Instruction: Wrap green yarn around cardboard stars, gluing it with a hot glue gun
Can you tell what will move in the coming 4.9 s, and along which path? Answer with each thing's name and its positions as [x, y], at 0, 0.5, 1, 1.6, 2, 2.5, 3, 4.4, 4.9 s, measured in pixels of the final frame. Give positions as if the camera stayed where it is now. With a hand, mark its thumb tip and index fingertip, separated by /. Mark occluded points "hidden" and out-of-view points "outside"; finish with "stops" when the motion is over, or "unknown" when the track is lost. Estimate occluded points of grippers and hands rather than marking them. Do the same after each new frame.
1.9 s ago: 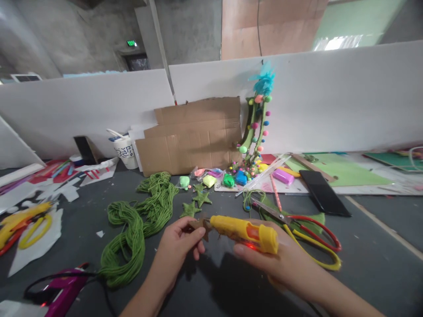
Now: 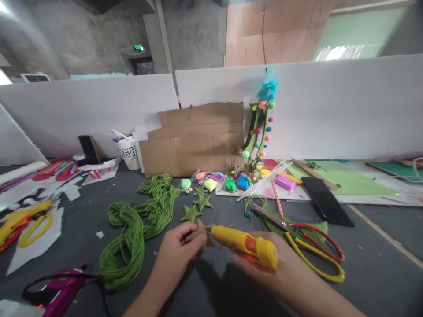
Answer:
brown cardboard star: [202, 233] [202, 234] [202, 233] [193, 224] [189, 222] [214, 256] [216, 258] [218, 253] [217, 254]
yellow hot glue gun: [247, 245] [247, 246] [246, 246] [241, 251] [207, 281] [222, 297] stops
green yarn strand: [258, 245] [258, 245] [258, 245] [258, 245] [258, 245] [231, 243] [229, 254] [227, 256] [227, 257]
left hand: [207, 236]/[205, 241] [205, 237]/[205, 243] [205, 237]/[206, 241] [196, 224]/[193, 230] [192, 222]/[193, 225] [218, 255]/[225, 251] [222, 258]/[227, 260] [228, 265]/[221, 243] [230, 263]/[220, 245]

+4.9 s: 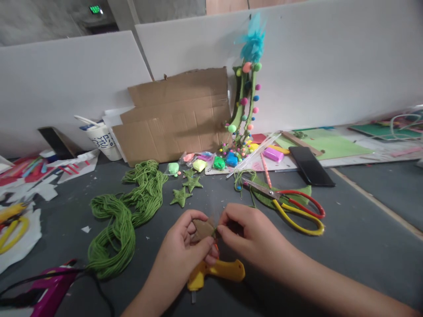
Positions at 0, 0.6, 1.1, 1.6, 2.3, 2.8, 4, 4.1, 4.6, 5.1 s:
brown cardboard star: [205, 232] [203, 232] [203, 231] [204, 233] [206, 233] [206, 237] [206, 243] stops
green yarn strand: [217, 232] [215, 233] [215, 233] [216, 231] [227, 235] [219, 237] [217, 239] stops
left hand: [218, 238]/[208, 223] [215, 237]/[205, 223] [214, 237]/[204, 223] [214, 239]/[207, 225] [214, 240]/[206, 226] [215, 243]/[209, 228] [214, 249]/[210, 236] [215, 249]/[210, 236] [213, 249]/[210, 235] [211, 252]/[209, 234]
right hand: [225, 229]/[227, 237] [224, 231]/[225, 238] [223, 233]/[225, 241] [224, 229]/[223, 234] [230, 227]/[216, 217] [224, 237]/[221, 241] [224, 242]/[220, 247] stops

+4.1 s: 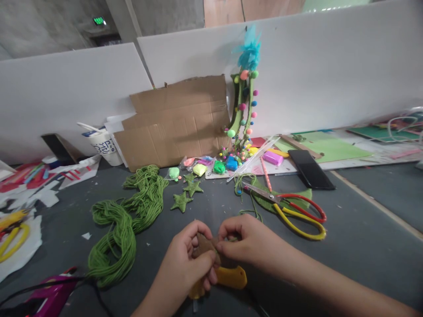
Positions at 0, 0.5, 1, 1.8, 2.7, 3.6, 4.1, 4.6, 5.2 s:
brown cardboard star: [207, 250] [207, 250] [208, 250] [210, 250] [210, 251] [210, 252] [206, 244] [208, 246] [203, 239]
green yarn strand: [219, 246] [218, 246] [218, 247] [230, 237] [229, 238] [229, 239] [221, 232] [218, 235] [222, 234]
left hand: [216, 255]/[211, 243] [214, 256]/[211, 241] [212, 258]/[210, 240] [218, 266]/[214, 243] [214, 266]/[213, 245] [214, 266]/[212, 246] [210, 251]/[204, 234] [212, 250]/[207, 234] [209, 248]/[204, 232]
right hand: [225, 249]/[221, 254] [222, 249]/[221, 255] [224, 249]/[221, 255] [228, 248]/[226, 255] [228, 249]/[224, 255] [226, 249]/[225, 254] [219, 238]/[216, 238] [219, 237]/[217, 238] [223, 243]/[221, 247]

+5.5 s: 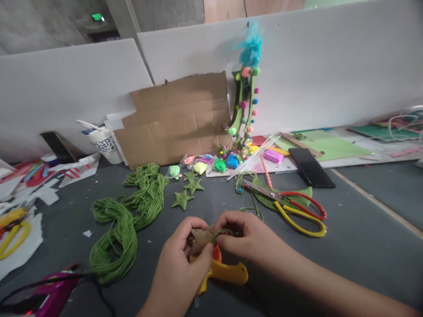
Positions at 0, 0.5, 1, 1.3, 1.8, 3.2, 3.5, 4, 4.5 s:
brown cardboard star: [204, 239] [206, 240] [205, 240] [205, 239] [205, 239] [207, 237] [213, 249] [215, 250] [218, 248]
green yarn strand: [223, 232] [223, 232] [223, 233] [223, 233] [222, 233] [219, 240] [221, 244] [221, 246] [222, 243]
left hand: [209, 247]/[207, 234] [209, 248]/[210, 237] [211, 247]/[210, 236] [211, 248]/[211, 237] [212, 247]/[211, 236] [218, 246]/[210, 233] [220, 260]/[214, 242] [224, 259]/[215, 245] [225, 252]/[221, 248]
right hand: [222, 242]/[217, 239] [223, 244]/[217, 241] [223, 245]/[216, 242] [221, 246]/[216, 242] [222, 248]/[217, 243] [223, 237]/[222, 243] [222, 242]/[224, 246] [219, 241]/[222, 240] [222, 242]/[222, 232]

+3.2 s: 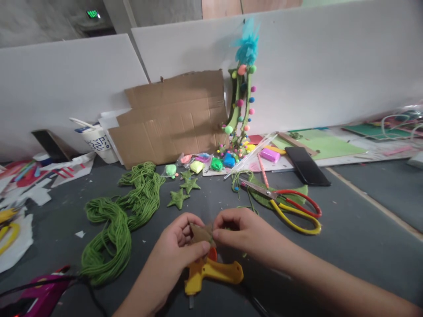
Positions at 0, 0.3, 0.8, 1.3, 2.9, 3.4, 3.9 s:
brown cardboard star: [202, 236] [207, 249] [209, 249] [212, 247] [182, 213] [190, 219] [192, 220]
yellow hot glue gun: [205, 272] [205, 272] [205, 272] [205, 272] hidden [236, 234] [235, 234]
green yarn strand: [214, 239] [215, 242] [215, 245] [217, 241] [207, 228] [245, 215] [245, 214]
left hand: [212, 245]/[204, 231] [214, 259]/[209, 241] [218, 258]/[210, 244] [220, 251]/[215, 247] [189, 214]/[184, 207] [198, 221]/[192, 214] [199, 222]/[194, 215]
right hand: [218, 236]/[217, 242] [217, 241]/[219, 245] [214, 240]/[216, 239] [217, 240]/[217, 231] unknown

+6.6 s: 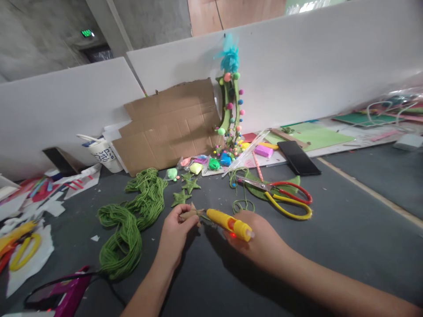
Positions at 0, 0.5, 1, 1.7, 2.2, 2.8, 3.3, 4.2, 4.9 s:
brown cardboard star: [191, 215] [179, 203] [190, 215] [190, 215] [189, 214] [196, 224] [200, 225] [198, 225] [192, 220]
yellow hot glue gun: [231, 225] [212, 270] stops
green yarn strand: [242, 206] [237, 213] [240, 209] [235, 207] [235, 208] [209, 221] stops
left hand: [200, 216]/[194, 211] [182, 208]/[178, 203] [195, 218]/[193, 210] [196, 217]/[192, 211] [195, 216]/[190, 210] [205, 228]/[202, 219] [208, 229]/[204, 220] [204, 228]/[200, 222] [199, 219]/[192, 215]
right hand: [231, 231]/[236, 240] [229, 297]/[225, 270] [204, 224]/[194, 212] [210, 223]/[202, 229] [214, 232]/[200, 223] [209, 220]/[209, 223] [204, 219]/[211, 220] [202, 223]/[211, 221] [209, 224]/[208, 229]

